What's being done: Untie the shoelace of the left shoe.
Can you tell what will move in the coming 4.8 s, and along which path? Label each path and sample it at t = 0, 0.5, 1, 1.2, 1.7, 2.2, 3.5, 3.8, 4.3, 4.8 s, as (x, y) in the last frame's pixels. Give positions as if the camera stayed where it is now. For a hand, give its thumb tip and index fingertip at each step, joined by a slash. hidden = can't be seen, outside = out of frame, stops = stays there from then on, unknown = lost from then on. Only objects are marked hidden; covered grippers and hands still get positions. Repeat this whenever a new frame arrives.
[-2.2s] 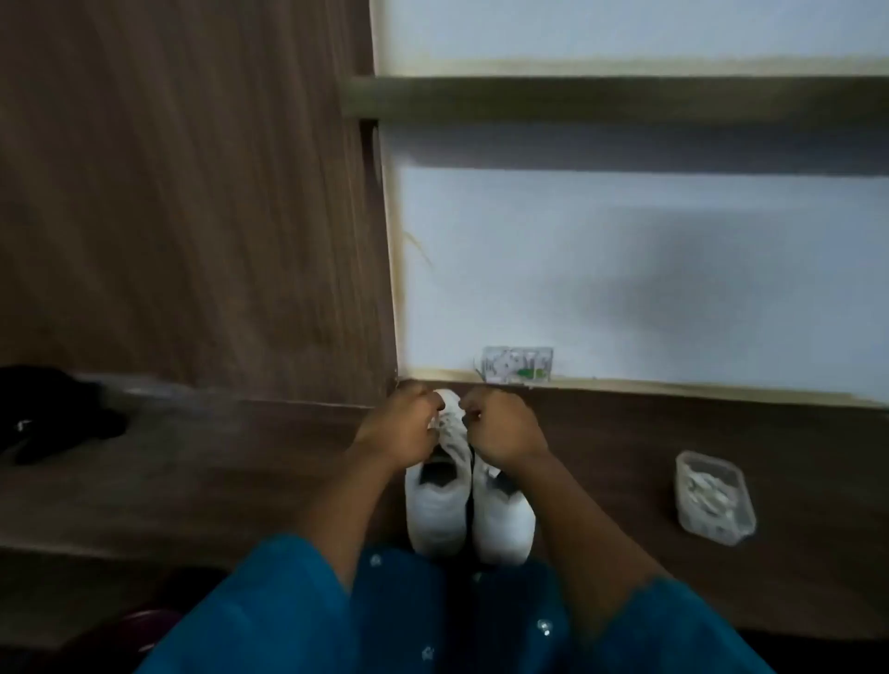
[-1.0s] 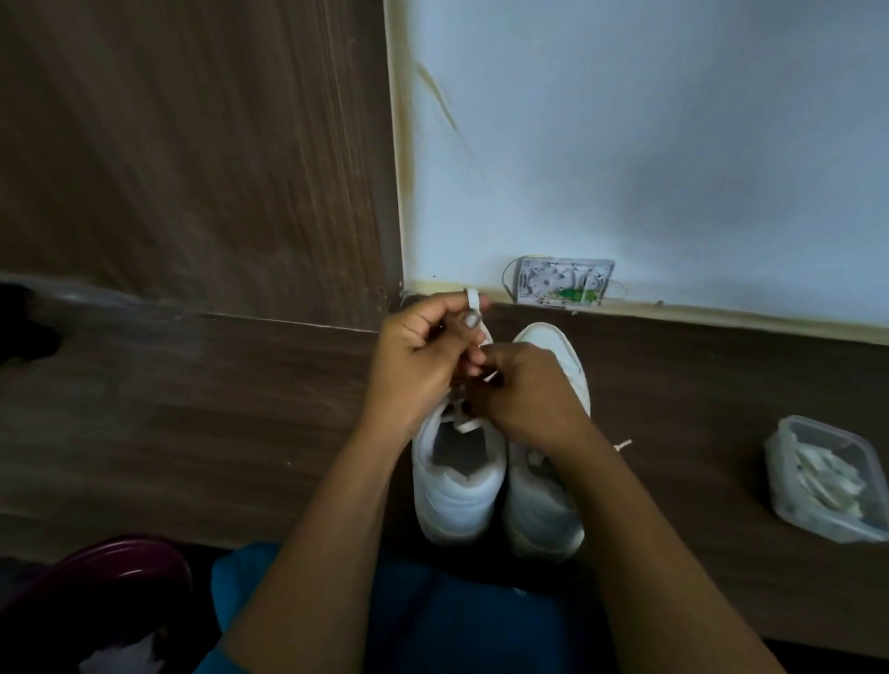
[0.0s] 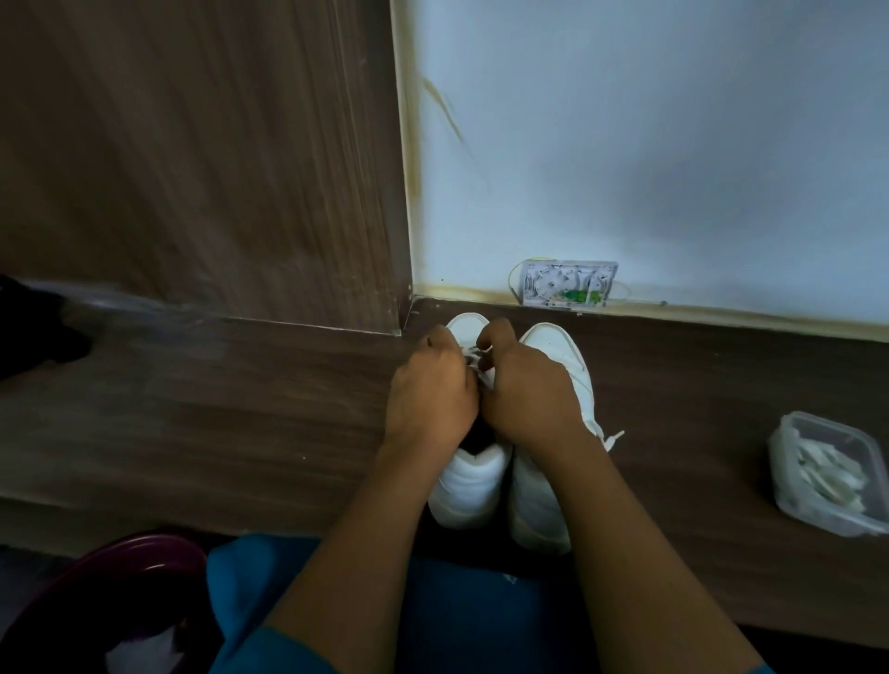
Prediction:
white shoelace: (476, 361) (466, 356) (465, 378) (463, 374) (462, 371) (460, 370) (446, 353) (464, 355) (456, 367) (473, 374)
left hand: (458, 351)/(448, 337) (457, 337)/(445, 290) (393, 355)/(402, 352) (438, 360)/(446, 370) (435, 378)/(444, 395) (450, 381)/(459, 379) (438, 309)/(448, 306) (447, 369)/(460, 367) (437, 364)/(433, 344) (462, 368)/(453, 366)
right hand: (474, 360)/(483, 339) (463, 363)/(469, 371) (549, 330)/(554, 350) (514, 348)/(523, 339) (472, 363)/(459, 356) (460, 351)/(456, 359) (440, 359)/(438, 358) (461, 311)/(469, 338) (481, 374)/(469, 367) (492, 380)/(488, 379)

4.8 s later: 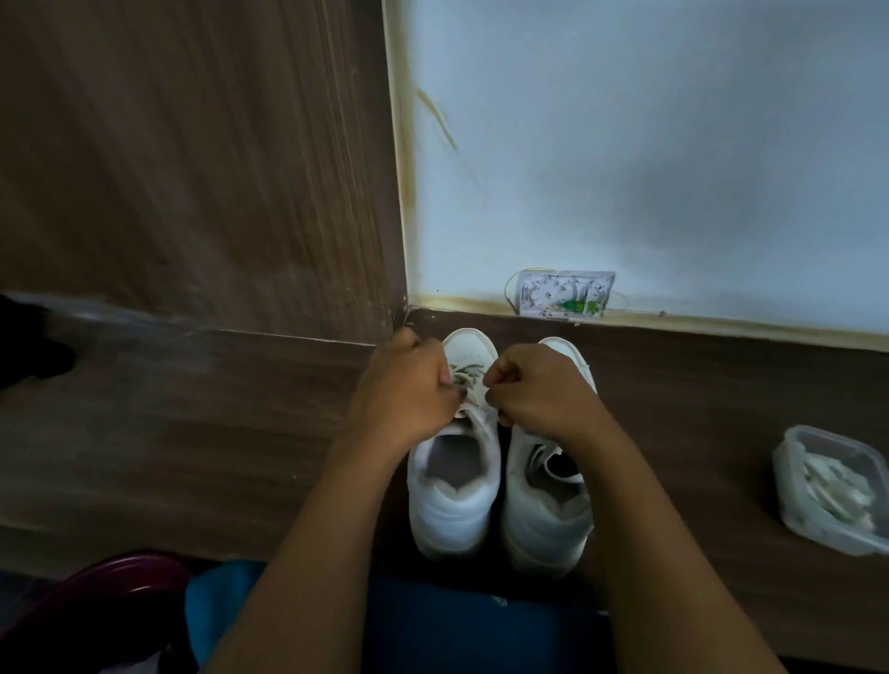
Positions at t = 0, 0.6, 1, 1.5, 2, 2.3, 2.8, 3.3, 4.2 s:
white shoelace: (469, 389) (461, 387) (477, 390) (462, 365) (463, 378) (456, 391) (476, 378) (456, 388) (482, 384)
left hand: (457, 383)/(449, 381) (458, 395)/(470, 397) (471, 400)/(487, 383) (471, 390)/(487, 369) (471, 428)/(461, 373) (459, 415)/(457, 357) (438, 383)/(434, 364) (433, 392)/(443, 379) (450, 396)/(462, 386)
right hand: (489, 395)/(485, 395) (472, 374)/(464, 363) (489, 328)/(484, 334) (495, 328)/(493, 346) (528, 326)/(529, 317) (464, 400)/(445, 384) (582, 322)/(589, 322) (444, 407)/(454, 383) (477, 390)/(474, 368)

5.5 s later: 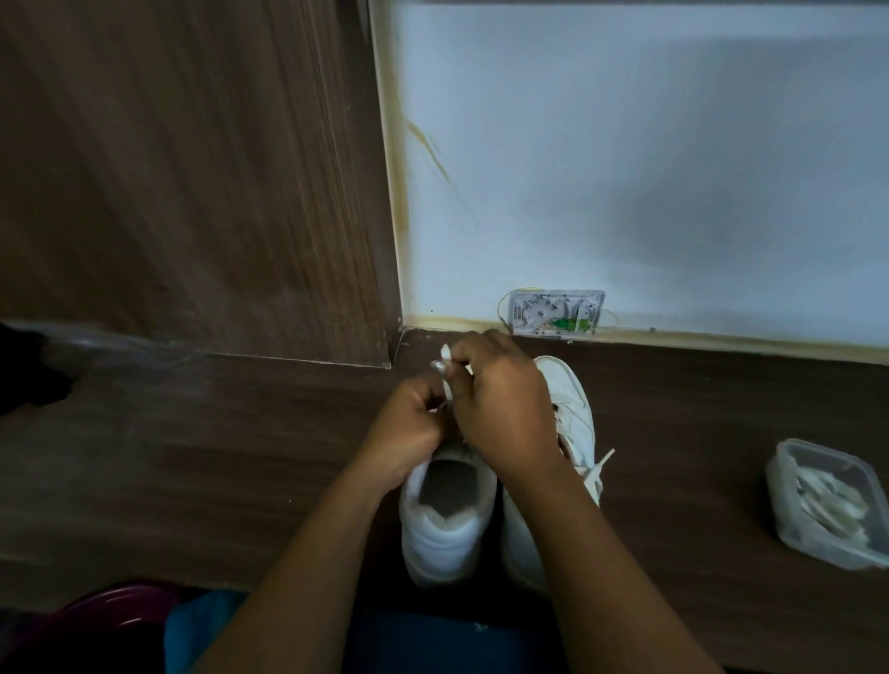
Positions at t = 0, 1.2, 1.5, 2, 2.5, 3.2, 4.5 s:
white shoelace: (444, 381) (414, 369) (466, 403) (440, 408) (437, 410) (466, 397) (467, 389)
left hand: (458, 414)/(479, 402) (419, 351)/(430, 343) (447, 413)/(432, 373) (445, 451)/(446, 406) (425, 434)/(435, 415) (466, 386)/(475, 390) (462, 390)/(468, 395)
right hand: (449, 365)/(448, 360) (452, 374)/(456, 382) (514, 347)/(557, 340) (451, 427)/(450, 416) (452, 409)/(444, 402) (452, 402)/(465, 412) (461, 409)/(459, 390)

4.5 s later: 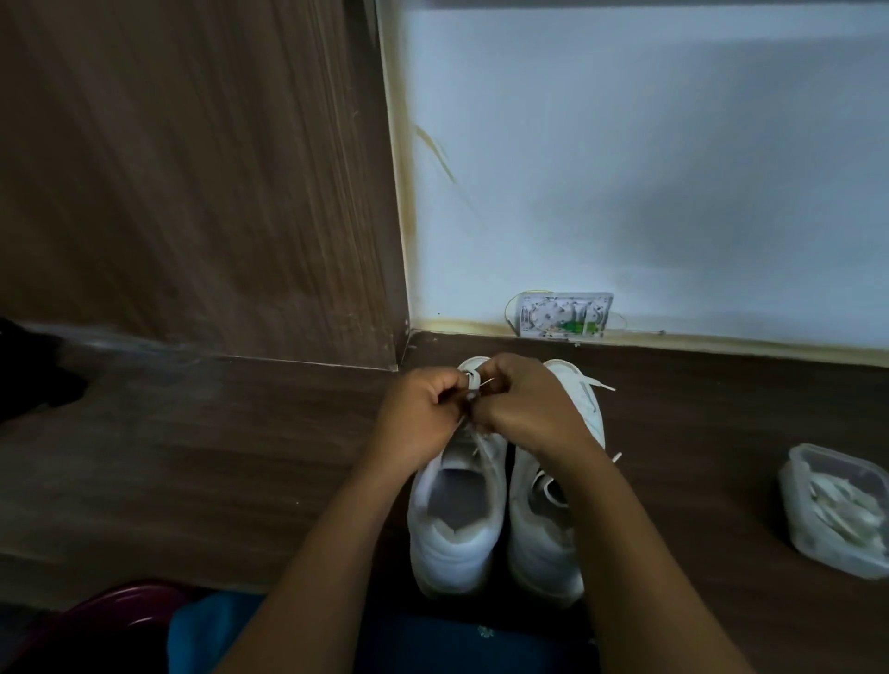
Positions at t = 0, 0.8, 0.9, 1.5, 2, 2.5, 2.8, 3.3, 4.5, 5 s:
white shoelace: (474, 392) (467, 416) (465, 414) (471, 413) (479, 402) (471, 401) (484, 386) (457, 399) (471, 412) (470, 416)
left hand: (469, 392)/(475, 398) (459, 410)/(452, 425) (449, 408)/(452, 425) (471, 401)/(475, 419) (459, 427)/(467, 416) (453, 417)/(463, 413) (471, 431)/(475, 421) (445, 376)/(449, 376) (446, 385)/(455, 398) (452, 406)/(462, 407)
right hand: (468, 412)/(466, 392) (481, 401)/(483, 374) (483, 399)/(486, 372) (486, 402)/(478, 375) (483, 382)/(488, 356) (478, 362)/(494, 339) (491, 352)/(498, 315) (487, 364)/(511, 299) (517, 391)/(509, 376) (501, 407)/(498, 406)

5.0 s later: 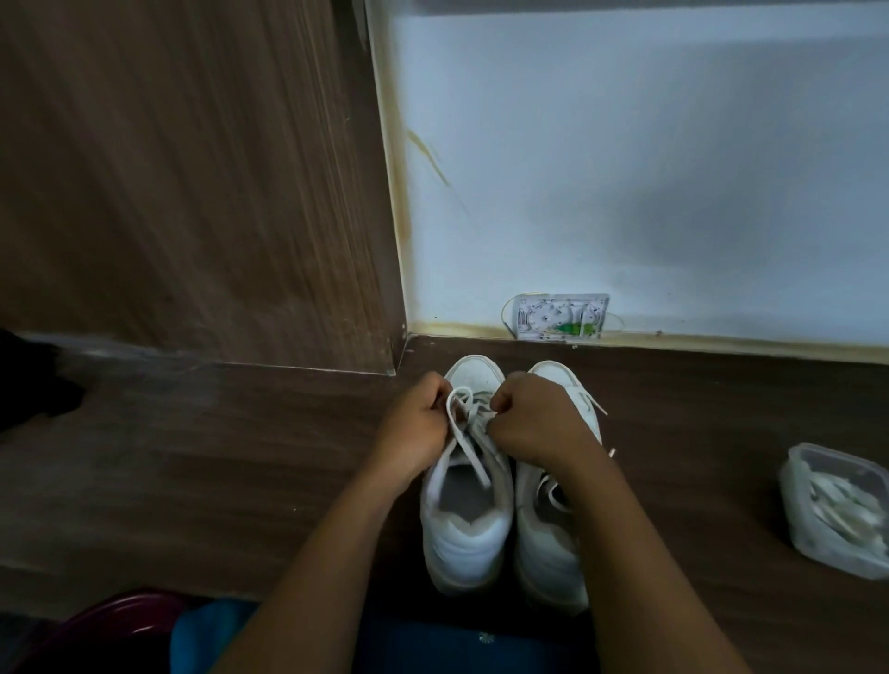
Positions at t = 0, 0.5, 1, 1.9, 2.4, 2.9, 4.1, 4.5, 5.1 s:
white shoelace: (467, 420) (464, 402) (451, 413) (477, 406) (472, 384) (482, 385) (439, 395) (426, 432) (453, 413)
left hand: (448, 410)/(458, 411) (448, 395)/(447, 382) (446, 411)/(438, 403) (450, 427)/(461, 416) (452, 358)/(466, 363) (496, 344)/(497, 331) (408, 348)/(418, 361) (398, 392)/(386, 443) (456, 435)/(462, 418)
right hand: (497, 411)/(495, 410) (490, 375)/(483, 380) (467, 417)/(467, 422) (515, 374)/(503, 357) (512, 355)/(516, 335) (442, 432)/(449, 413) (487, 419)/(464, 413) (486, 416)/(464, 406) (473, 386)/(481, 409)

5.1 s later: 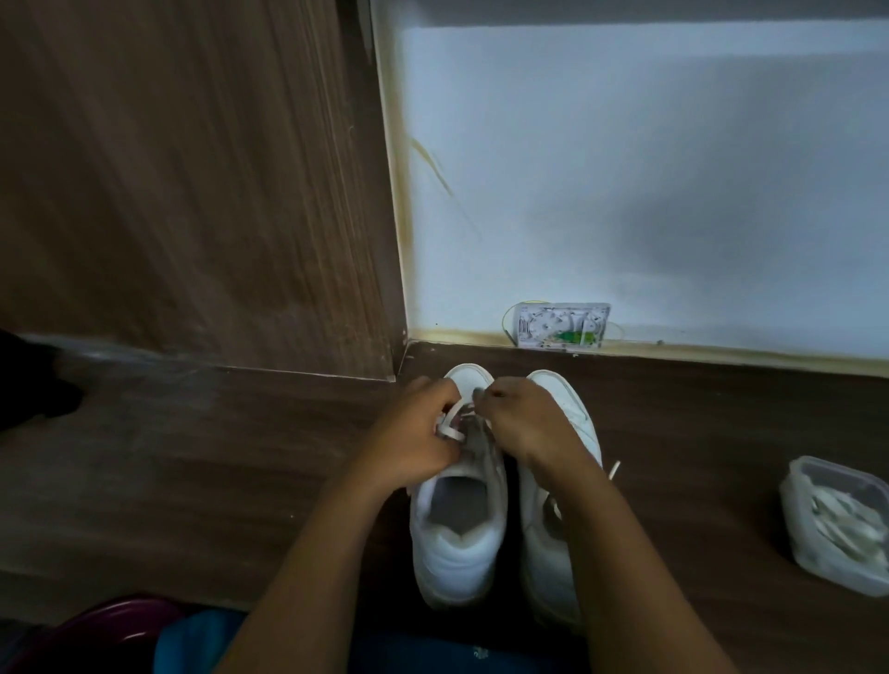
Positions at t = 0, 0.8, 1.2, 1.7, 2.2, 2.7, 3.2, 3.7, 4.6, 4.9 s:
white shoelace: (453, 421) (466, 425) (457, 448) (463, 445) (468, 428) (470, 409) (466, 406) (450, 419) (461, 418) (458, 430)
left hand: (456, 443)/(462, 426) (354, 338)/(363, 314) (455, 422)/(459, 427) (459, 405)/(474, 409) (469, 424)/(486, 413) (478, 379)/(489, 365) (472, 329)/(480, 323) (341, 344)/(323, 346) (455, 390)/(468, 398) (465, 392)/(478, 392)
right hand: (474, 394)/(481, 418) (580, 373)/(582, 367) (478, 396)/(481, 388) (466, 439)/(474, 420) (486, 382)/(478, 398) (488, 386)/(479, 393) (474, 396)/(474, 415) (507, 375)/(493, 362) (480, 406)/(486, 406) (474, 396)/(471, 409)

